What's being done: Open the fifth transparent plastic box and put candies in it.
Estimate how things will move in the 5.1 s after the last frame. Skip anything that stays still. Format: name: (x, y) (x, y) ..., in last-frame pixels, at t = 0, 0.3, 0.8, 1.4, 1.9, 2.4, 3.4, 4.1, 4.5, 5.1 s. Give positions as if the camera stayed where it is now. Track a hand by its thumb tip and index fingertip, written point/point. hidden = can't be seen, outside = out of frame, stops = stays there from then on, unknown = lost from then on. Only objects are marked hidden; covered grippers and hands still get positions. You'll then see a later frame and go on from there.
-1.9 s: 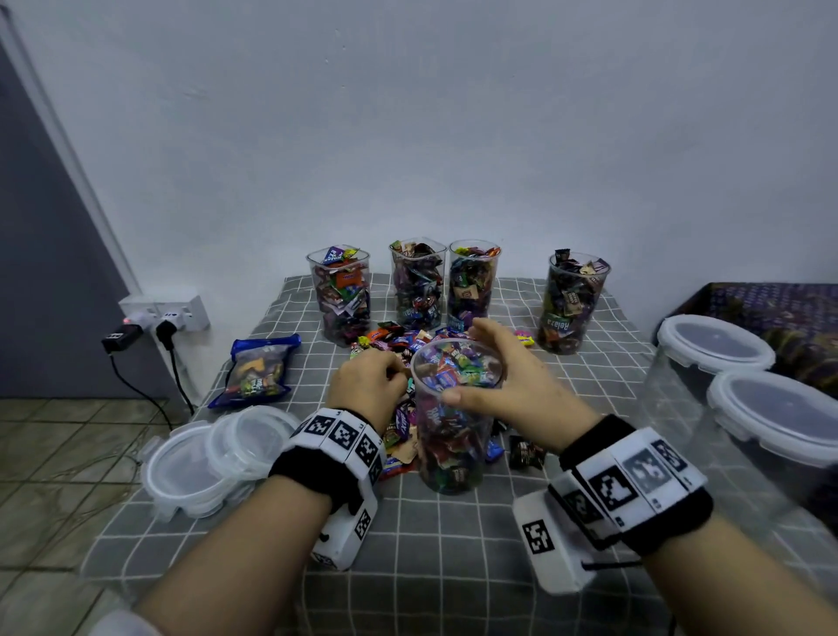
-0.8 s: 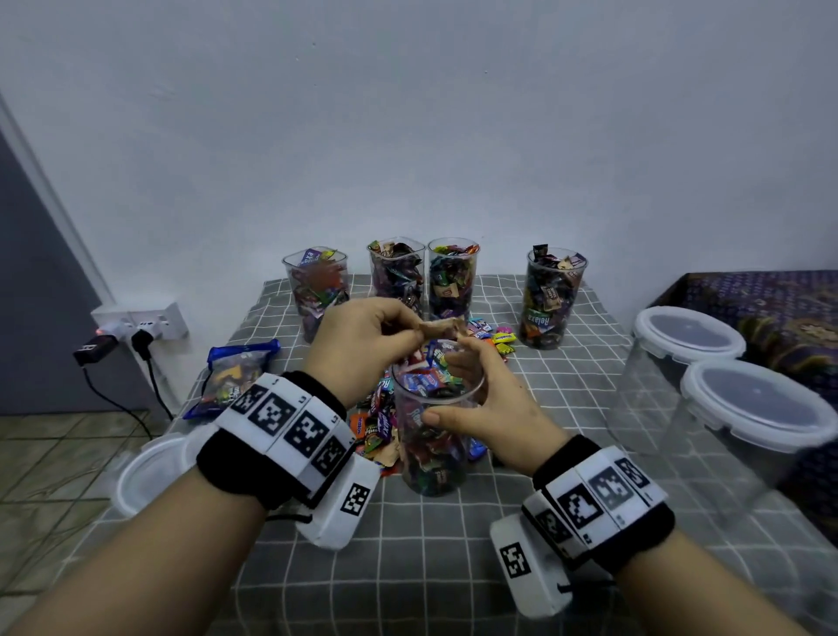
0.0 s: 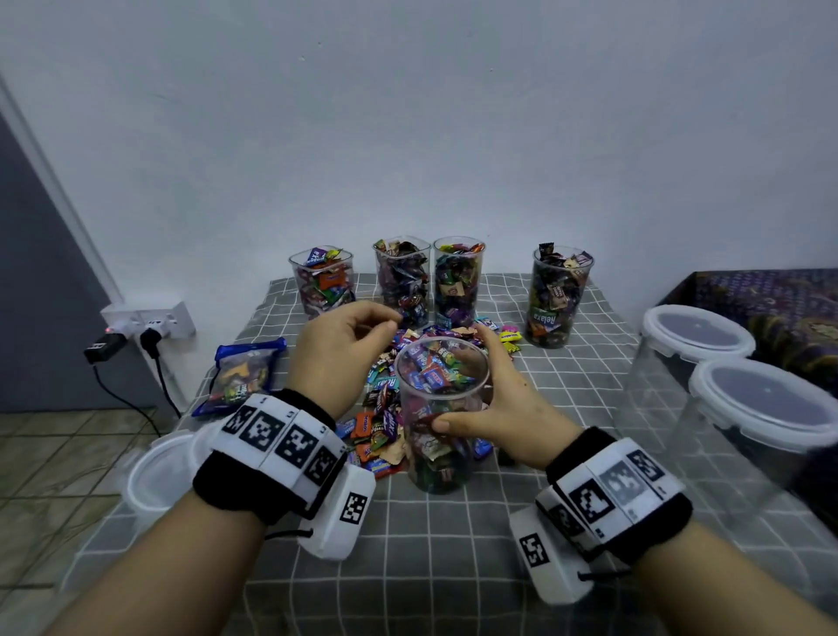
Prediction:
handful of wrapped candies: hidden hidden hidden hidden hidden (495, 385) (453, 317) hidden hidden hidden
handful of wrapped candies: hidden hidden hidden hidden hidden hidden hidden (388, 373) (376, 350) (445, 320)
left hand: (391, 321)/(404, 319) (387, 387)/(378, 333) (404, 454)/(407, 376) (405, 410)/(397, 412) (395, 390)/(385, 407) (395, 377)/(389, 387) (394, 369)/(393, 378) (392, 369)/(389, 377) (380, 353)/(383, 344) (432, 332)/(447, 327)
right hand: (434, 426)/(476, 322) (486, 424)/(486, 319) (468, 450)/(457, 361) (467, 427)/(466, 410) (468, 408)/(464, 401) (492, 384)/(490, 385) (450, 329)/(439, 314) (417, 393)/(451, 309) (429, 415)/(457, 333) (431, 413)/(461, 330)

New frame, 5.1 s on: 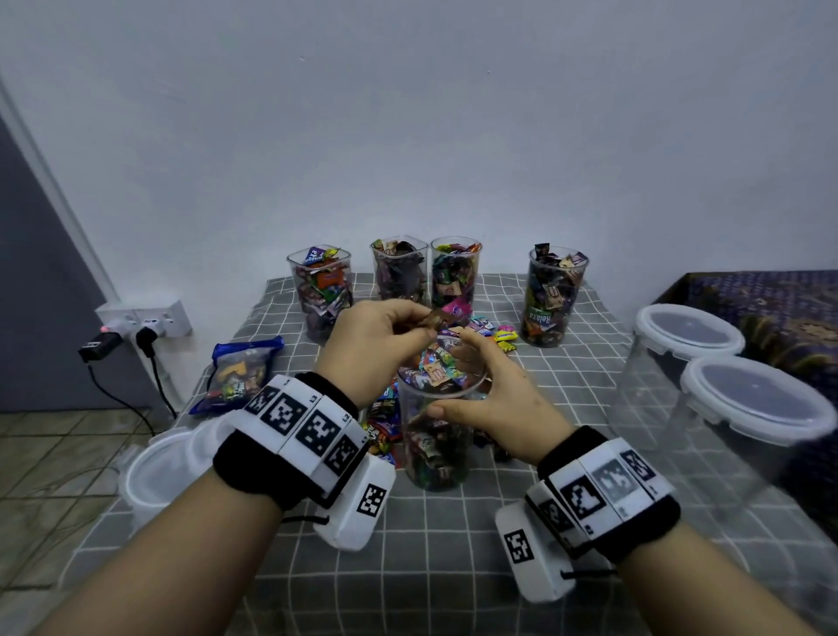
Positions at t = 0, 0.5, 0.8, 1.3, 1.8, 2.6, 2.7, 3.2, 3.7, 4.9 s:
handful of wrapped candies: hidden hidden hidden hidden hidden hidden hidden (355, 375) (359, 338) (435, 355)
handful of wrapped candies: hidden hidden hidden hidden hidden hidden hidden (501, 406) (518, 338) hidden
left hand: (430, 329)/(444, 324) (431, 339)/(452, 322) (409, 316)/(430, 302) (379, 430)/(382, 376) (379, 450)/(387, 411) (381, 415)/(391, 410) (381, 410)/(392, 405) (367, 373)/(369, 365) (370, 334)/(383, 330) (446, 347)/(459, 336)
right hand: (428, 408)/(458, 328) (426, 408)/(454, 328) (423, 417)/(464, 324) (502, 436)/(486, 362) (493, 449)/(468, 398) (497, 431)/(485, 418) (498, 427)/(486, 416) (507, 410)/(498, 408) (511, 336)/(508, 336) (433, 418)/(445, 353)

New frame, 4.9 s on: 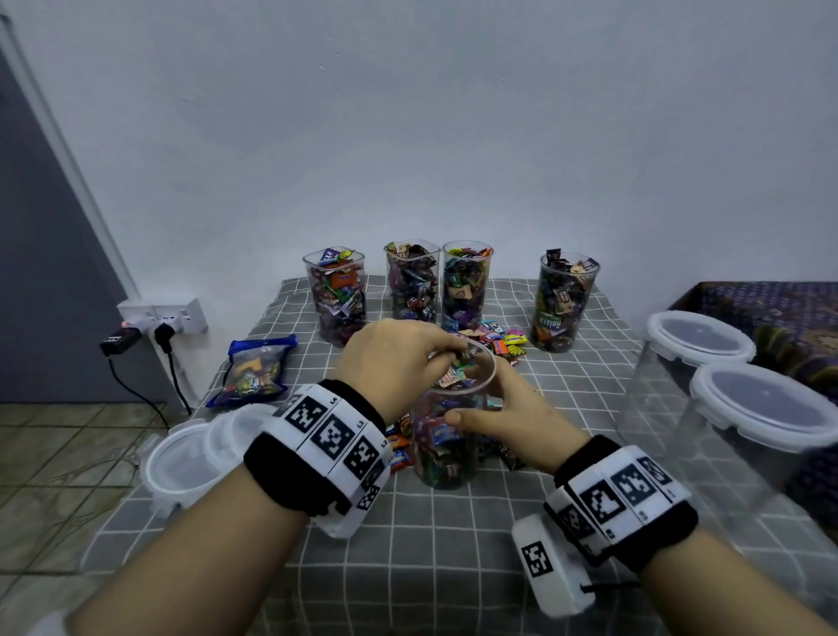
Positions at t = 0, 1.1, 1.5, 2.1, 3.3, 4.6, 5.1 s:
handful of wrapped candies: hidden hidden hidden hidden (396, 319) (438, 319) hidden
left hand: (457, 347)/(470, 337) (403, 448)/(412, 362) unknown
right hand: (443, 417)/(455, 354) (472, 445)/(464, 361) unknown

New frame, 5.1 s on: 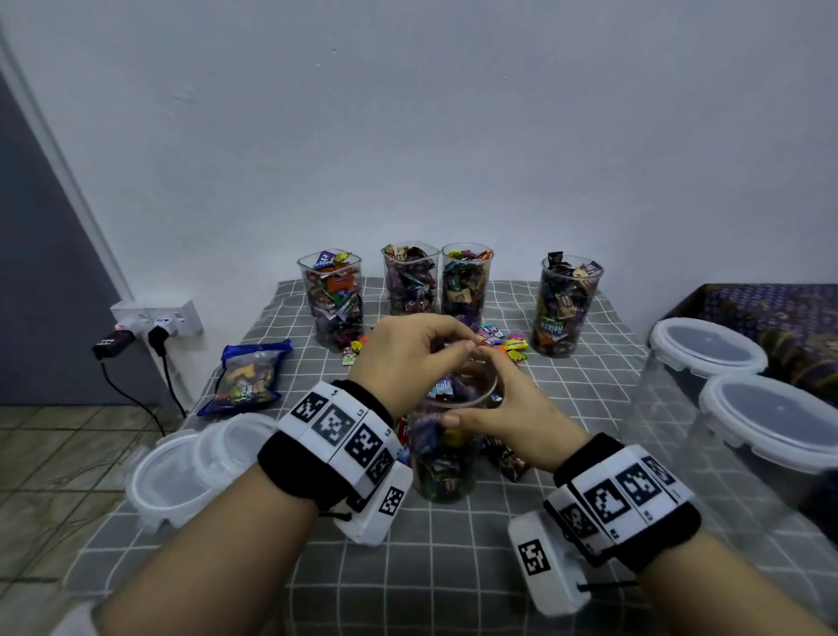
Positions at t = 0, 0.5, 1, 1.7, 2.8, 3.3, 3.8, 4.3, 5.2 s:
handful of wrapped candies: hidden hidden hidden hidden (507, 337) (455, 341) (461, 343) hidden hidden
handful of wrapped candies: hidden hidden hidden hidden (394, 338) (399, 329) (399, 323) (435, 325) hidden
left hand: (470, 339)/(477, 337) (413, 306)/(436, 301) (422, 387)/(418, 335) (417, 377)/(414, 382) (405, 339)/(403, 340) (402, 335)/(401, 338) (401, 325)/(404, 327) (438, 323)/(444, 314) (430, 334)/(440, 307)
right hand: (433, 422)/(453, 348) (463, 464)/(461, 354) (451, 400)/(460, 335) (457, 386)/(457, 386) (490, 346)/(485, 340) (451, 355)/(439, 347) (452, 350)/(442, 333) (428, 426)/(453, 350) (445, 445)/(452, 356)

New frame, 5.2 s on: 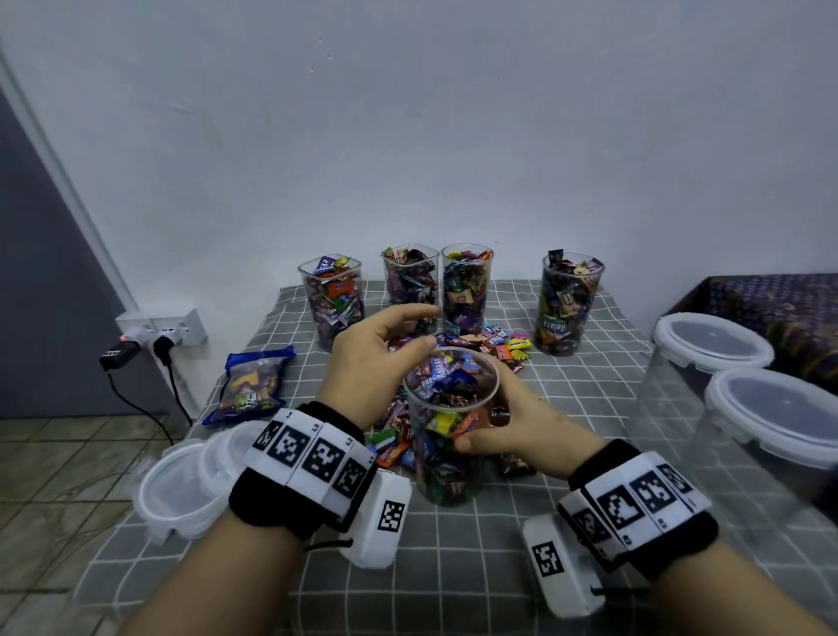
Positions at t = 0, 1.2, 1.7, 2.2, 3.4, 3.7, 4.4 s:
left hand: (431, 337)/(441, 310) (391, 424)/(389, 420) unknown
right hand: (450, 448)/(454, 358) (491, 458)/(475, 408) (497, 418)/(488, 412) (516, 393)/(503, 392) (452, 374)/(455, 324) (447, 438)/(456, 359) (445, 434)/(457, 363)

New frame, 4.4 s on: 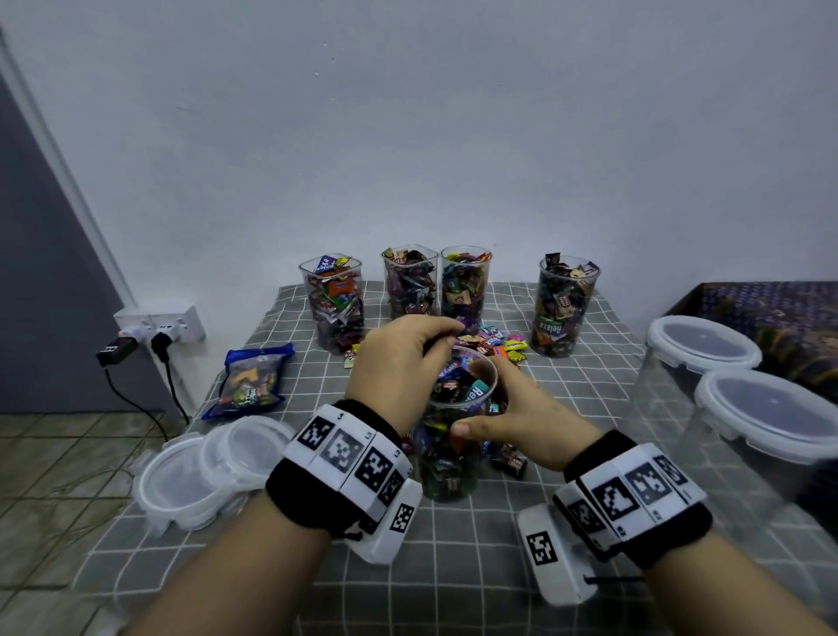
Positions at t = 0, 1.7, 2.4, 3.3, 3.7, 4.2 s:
handful of wrapped candies: hidden hidden (503, 403) (489, 309) (442, 360) hidden
left hand: (449, 332)/(462, 319) (400, 410)/(400, 407) (401, 396)/(400, 397) (402, 382)/(399, 392) (409, 377)/(406, 382) (392, 358)/(396, 346)
right hand: (442, 428)/(455, 361) (479, 426)/(472, 418) (502, 414)/(491, 405) (486, 316)/(491, 312) (448, 361)/(445, 357) (455, 362)/(460, 323)

